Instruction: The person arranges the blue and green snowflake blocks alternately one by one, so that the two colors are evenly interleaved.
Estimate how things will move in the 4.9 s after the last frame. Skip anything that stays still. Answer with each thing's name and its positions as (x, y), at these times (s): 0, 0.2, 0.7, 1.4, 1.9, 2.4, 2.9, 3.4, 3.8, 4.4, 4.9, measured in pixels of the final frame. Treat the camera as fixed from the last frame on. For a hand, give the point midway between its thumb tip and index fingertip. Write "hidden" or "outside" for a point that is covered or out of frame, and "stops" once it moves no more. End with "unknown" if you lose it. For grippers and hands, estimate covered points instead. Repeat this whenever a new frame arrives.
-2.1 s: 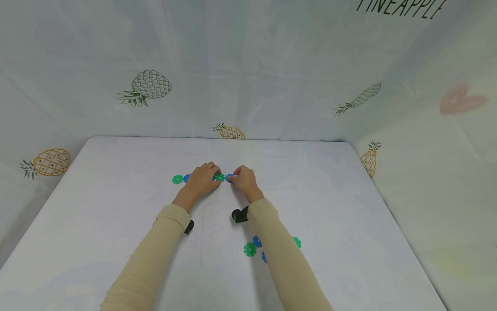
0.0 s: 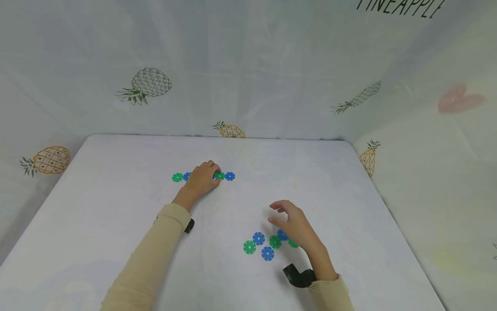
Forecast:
left hand: (220, 177) (219, 177) (220, 177) (220, 177) (220, 177) (220, 177) (226, 176) (231, 177) stops
right hand: (271, 215) (283, 226) (299, 244) stops

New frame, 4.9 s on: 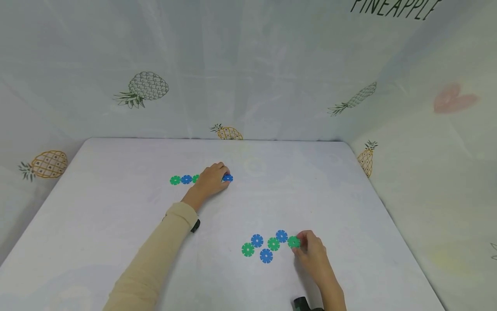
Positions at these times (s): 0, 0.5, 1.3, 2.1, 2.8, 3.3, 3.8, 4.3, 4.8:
green snowflake block: (294, 242) (293, 227) (272, 203) (249, 183) (242, 178) stops
right hand: (299, 247) (299, 231) (276, 205) (251, 184) (244, 179) (243, 179) stops

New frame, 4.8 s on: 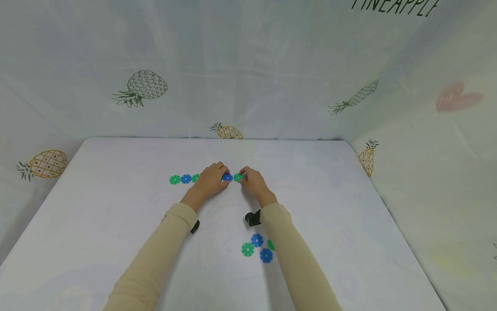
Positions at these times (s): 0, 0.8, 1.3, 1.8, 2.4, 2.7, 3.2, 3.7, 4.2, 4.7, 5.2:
right hand: (240, 178) (239, 178) (239, 178) (240, 178) (252, 192) (265, 205) (280, 228) (287, 238) stops

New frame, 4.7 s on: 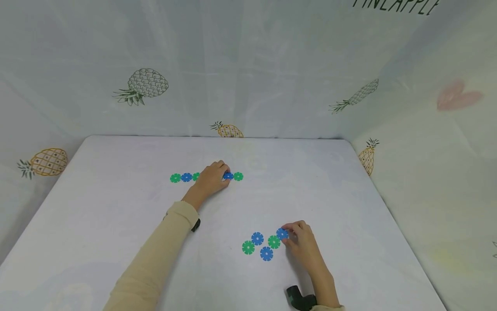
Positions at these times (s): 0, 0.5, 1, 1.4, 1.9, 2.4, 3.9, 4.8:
blue snowflake block: (283, 233) (283, 233) (283, 234) (283, 234) (283, 234) (284, 234) (274, 214) (256, 185)
left hand: (229, 177) (229, 177) (232, 177) (236, 177) stops
right hand: (285, 238) (285, 238) (286, 238) (286, 238) (286, 239) (286, 238) (276, 217) (256, 187)

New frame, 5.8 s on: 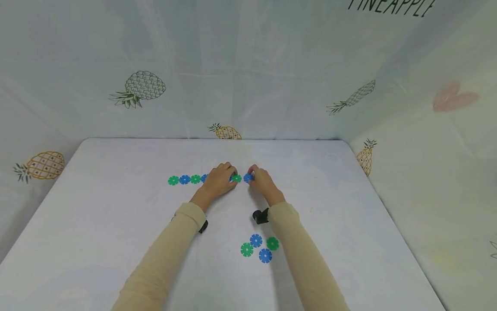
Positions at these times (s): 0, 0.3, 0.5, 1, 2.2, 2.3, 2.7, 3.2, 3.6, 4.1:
right hand: (249, 179) (248, 178) (248, 179) (248, 179) (248, 179) (248, 179) (250, 179) (258, 196) (267, 219) (275, 239)

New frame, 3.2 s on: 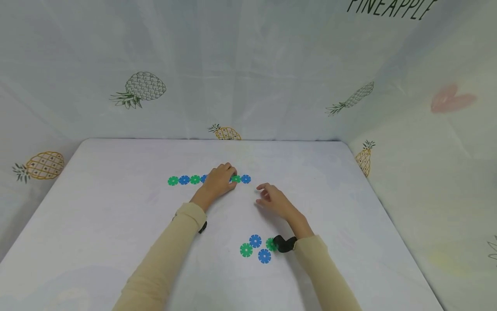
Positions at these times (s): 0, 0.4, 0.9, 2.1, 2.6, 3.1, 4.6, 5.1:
green snowflake block: (271, 244) (271, 244) (271, 244) (272, 244) (272, 244) (273, 243) (273, 241) (274, 231)
right hand: (258, 197) (266, 220) (274, 239) (275, 250) (275, 250) (276, 248) (276, 246) (278, 235)

